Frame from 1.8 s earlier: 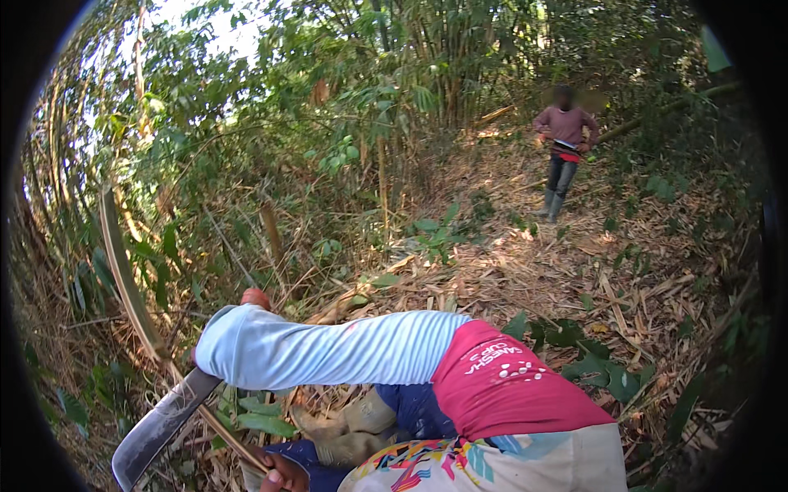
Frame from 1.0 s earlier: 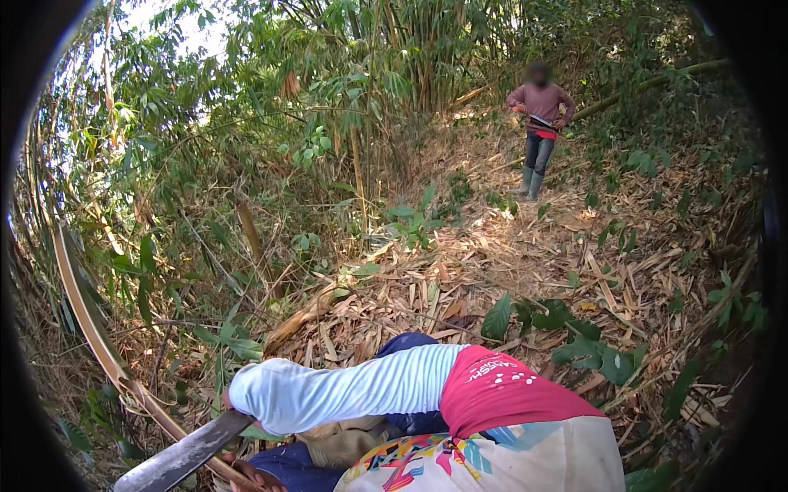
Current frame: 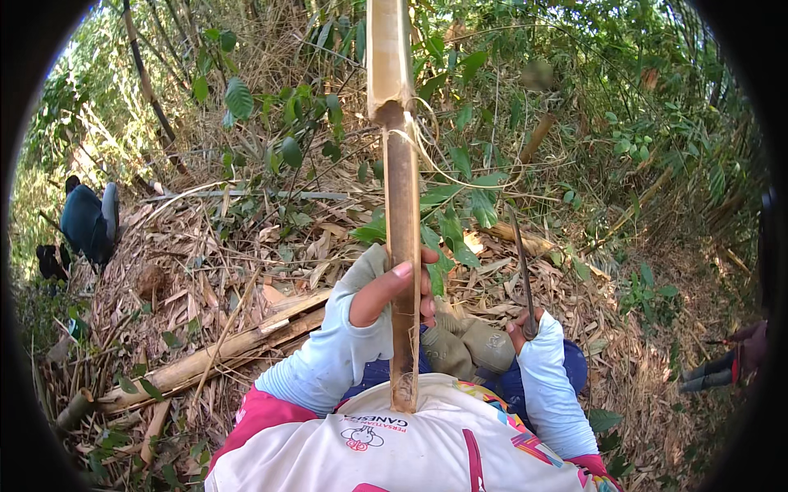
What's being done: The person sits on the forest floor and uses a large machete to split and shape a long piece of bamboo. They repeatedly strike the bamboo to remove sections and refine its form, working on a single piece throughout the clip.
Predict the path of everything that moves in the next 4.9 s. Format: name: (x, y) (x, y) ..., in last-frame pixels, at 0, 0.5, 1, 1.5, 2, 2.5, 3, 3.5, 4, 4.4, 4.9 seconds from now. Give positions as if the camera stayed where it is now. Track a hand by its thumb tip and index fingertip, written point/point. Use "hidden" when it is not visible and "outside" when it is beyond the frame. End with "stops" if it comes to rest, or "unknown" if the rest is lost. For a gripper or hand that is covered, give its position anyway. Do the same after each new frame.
split bamboo strip: (396, 135) (402, 128) (395, 127) (400, 125) (366, 111) (344, 125) (330, 141) (324, 166) (349, 203) (369, 242) (425, 264)
machete with reddish handle: (526, 277) (511, 280) (500, 291) (492, 292) (490, 290) (507, 282) (545, 266) (572, 267) (602, 263) (625, 263) (599, 261)
left hand: (403, 264)/(425, 257) (426, 269)/(437, 260) (405, 263)/(433, 265) (416, 262)/(438, 236) (367, 209)/(395, 177) (357, 213)/(385, 175) (362, 220)/(380, 181) (379, 231)/(384, 190) (418, 240)/(411, 204) (417, 245)/(416, 221) (462, 256)/(467, 255)
right hand: (509, 325)/(520, 325) (500, 334)/(511, 333) (496, 337)/(506, 339) (490, 340)/(501, 337) (487, 344)/(498, 342) (480, 343)/(492, 343) (502, 325)/(507, 326) (525, 314)/(534, 312) (561, 292)/(567, 291) (590, 276)/(585, 279) (590, 276)/(567, 277)

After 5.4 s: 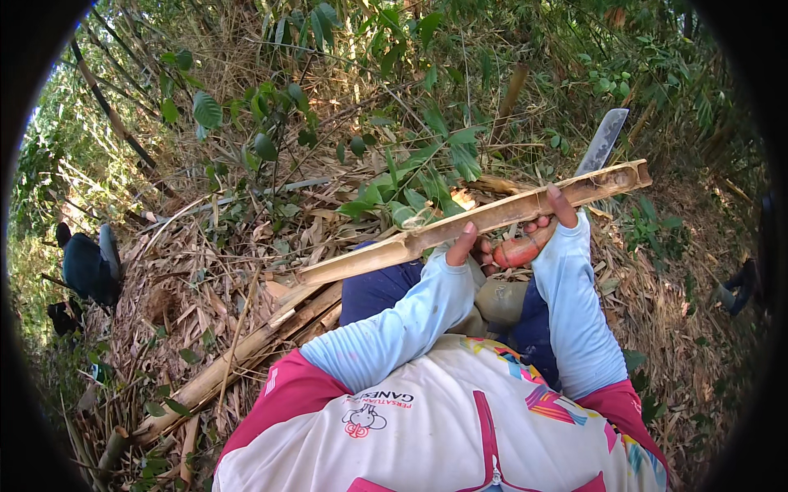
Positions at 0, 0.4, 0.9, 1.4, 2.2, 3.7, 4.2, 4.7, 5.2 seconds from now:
split bamboo strip: (437, 234) (455, 221) (435, 186) (397, 177) (408, 183) (436, 196) (437, 200) (436, 201) (418, 189)
machete with reddish handle: (591, 162) (605, 60) (546, 33) (519, 115) (410, 247) (454, 215) (495, 123) (507, 127) (512, 216)
left hand: (469, 226)/(485, 236) (420, 267)/(416, 254) (448, 229)/(446, 207) (414, 208)/(416, 198) (422, 228)/(438, 218) (446, 250)/(438, 231) (451, 251)/(429, 207) (451, 250)/(438, 208) (437, 234)/(428, 202)
right hand: (556, 184)/(552, 193) (557, 119)/(557, 129) (509, 68)/(517, 66) (511, 208)/(519, 187) (516, 257)/(493, 226) (487, 265)/(495, 243) (447, 213)/(464, 203) (445, 219)/(457, 222) (499, 256)/(510, 245)

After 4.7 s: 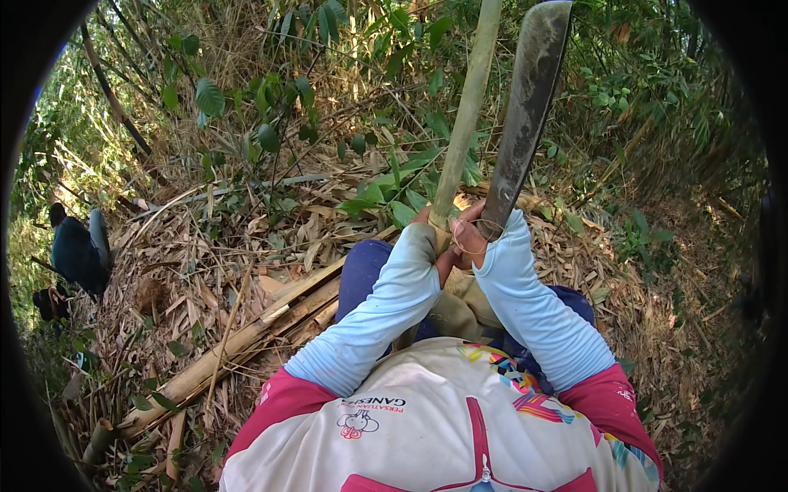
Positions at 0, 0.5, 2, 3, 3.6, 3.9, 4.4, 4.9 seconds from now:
split bamboo strip: (443, 203) (425, 190) (448, 198) (419, 190) (376, 176) (385, 186) (369, 201) (381, 206)
machete with reddish handle: (520, 135) (516, 222) (502, 144) (491, 124) (552, 223) (514, 203) (405, 236) (415, 260)
left hand: (456, 252)/(444, 210) (443, 236)/(433, 203) (450, 257)/(452, 220) (434, 237)/(418, 201) (383, 218)/(396, 179) (379, 218)/(398, 191) (367, 220)/(364, 216) (371, 218)/(362, 228)
right hand: (455, 221)/(466, 224) (502, 260)/(513, 249) (484, 243)/(495, 233) (459, 221)/(470, 220) (557, 272)/(562, 252) (491, 274)/(504, 248) (400, 296)/(407, 269) (410, 299)/(415, 272)

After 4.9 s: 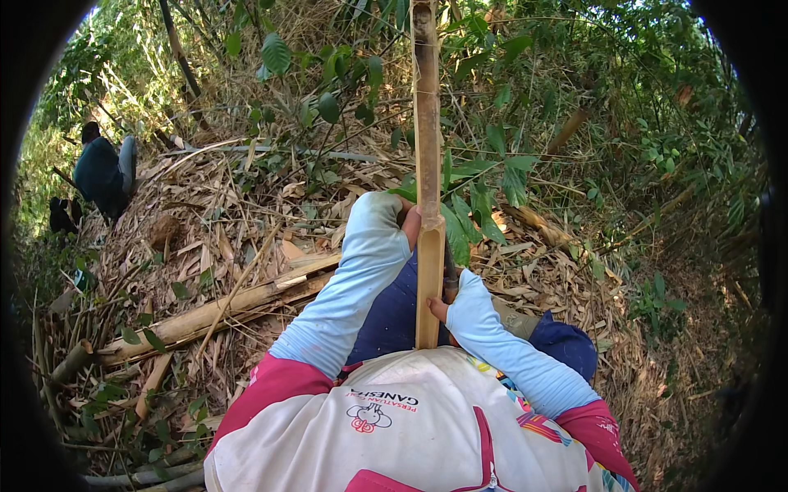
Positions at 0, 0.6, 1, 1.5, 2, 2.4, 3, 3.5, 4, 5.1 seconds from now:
split bamboo strip: (430, 203) (434, 210) (449, 205) (441, 210) (462, 222) (460, 219) (472, 241) (472, 244) (485, 241) (476, 238)
machete with reddish handle: (449, 264) (452, 277) (458, 272) (514, 218) (499, 230) (449, 263) (433, 298) (427, 302) (444, 294) (536, 300)
left hand: (423, 212)/(410, 220) (392, 201)/(382, 208) (416, 233)/(402, 209) (460, 241)/(445, 223) (480, 252)/(466, 232) (493, 303)/(480, 247) (475, 322)/(474, 248) (484, 314)/(476, 251) (494, 324)/(504, 266) (497, 315)/(473, 258)
right hand: (434, 301)/(446, 276) (434, 305)/(449, 285) (440, 302)/(458, 281) (479, 292)/(492, 268) (527, 278)/(532, 256) (527, 293)/(521, 259) (529, 311)/(521, 280) (524, 313)/(519, 284) (540, 304)/(531, 279) (604, 329)/(605, 302)

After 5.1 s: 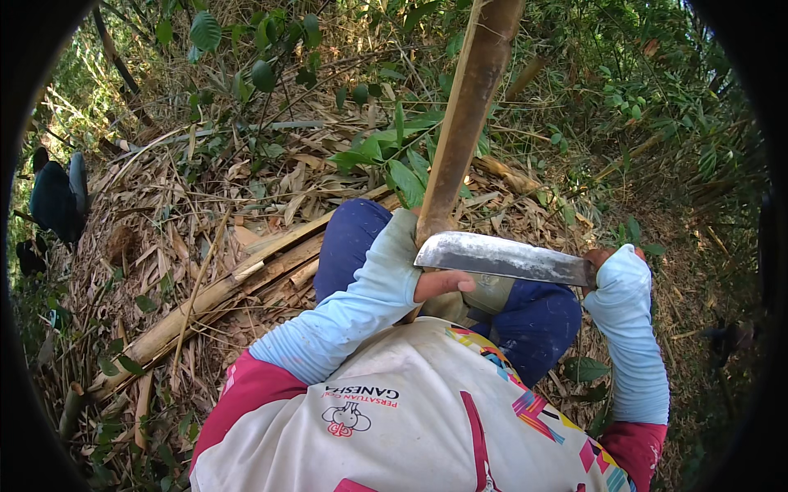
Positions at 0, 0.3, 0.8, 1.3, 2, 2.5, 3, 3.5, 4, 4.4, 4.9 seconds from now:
split bamboo strip: (441, 199) (457, 208) (464, 211) (451, 208) (474, 223) (490, 228) (492, 238) (490, 233) (492, 235) (495, 237) (484, 234)
machete with reddish handle: (515, 260) (525, 263) (532, 265) (549, 270) (547, 280) (555, 287) (559, 281) (552, 291) (553, 294) (556, 292) (556, 278)
left hand: (475, 289)/(439, 222) (487, 290)/(453, 227) (492, 283)/(459, 234) (480, 296)/(445, 217) (485, 309)/(455, 249) (490, 323)/(464, 253) (494, 319)/(468, 258) (488, 330)/(462, 257) (486, 332)/(458, 256) (489, 325)/(467, 266) (494, 304)/(471, 264)
right hand: (592, 286)/(591, 258) (600, 282)/(601, 255) (614, 283)/(614, 263) (615, 288)/(615, 267) (627, 294)/(623, 273) (639, 296)/(632, 276) (649, 284)/(642, 268) (639, 296)/(634, 280) (636, 298)/(634, 283) (640, 289)/(636, 275) (643, 282)/(636, 265)

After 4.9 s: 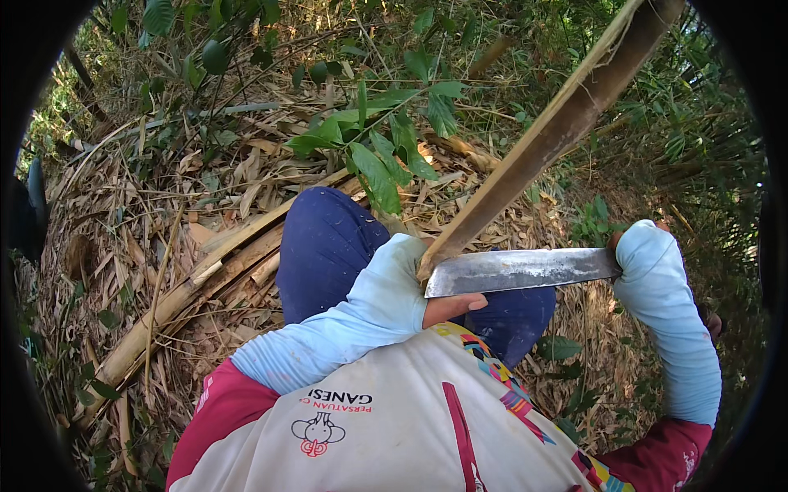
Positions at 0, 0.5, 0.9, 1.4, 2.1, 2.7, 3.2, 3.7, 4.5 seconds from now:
split bamboo strip: (465, 228) (442, 217) (443, 219) (460, 230) (457, 230) (421, 197) (391, 168) (363, 155) (392, 157)
machete with reddish handle: (536, 268) (527, 284) (521, 279) (531, 283) (534, 259) (500, 250) (510, 209) (472, 212) (490, 184)
left hand: (480, 305)/(450, 259) (461, 317)/(427, 245) (463, 326)/(434, 251) (465, 332)/(435, 253) (473, 299)/(442, 249) (450, 282)/(424, 213) (421, 214)/(396, 180) (395, 196)/(367, 172) (416, 228)/(387, 198)
right hand: (626, 273)/(620, 256) (615, 289)/(610, 272) (615, 287)/(609, 269) (629, 286)/(623, 271) (625, 258)/(618, 236) (578, 283)/(579, 264) (520, 288)/(528, 275) (481, 286)/(488, 269) (480, 264)/(494, 243)

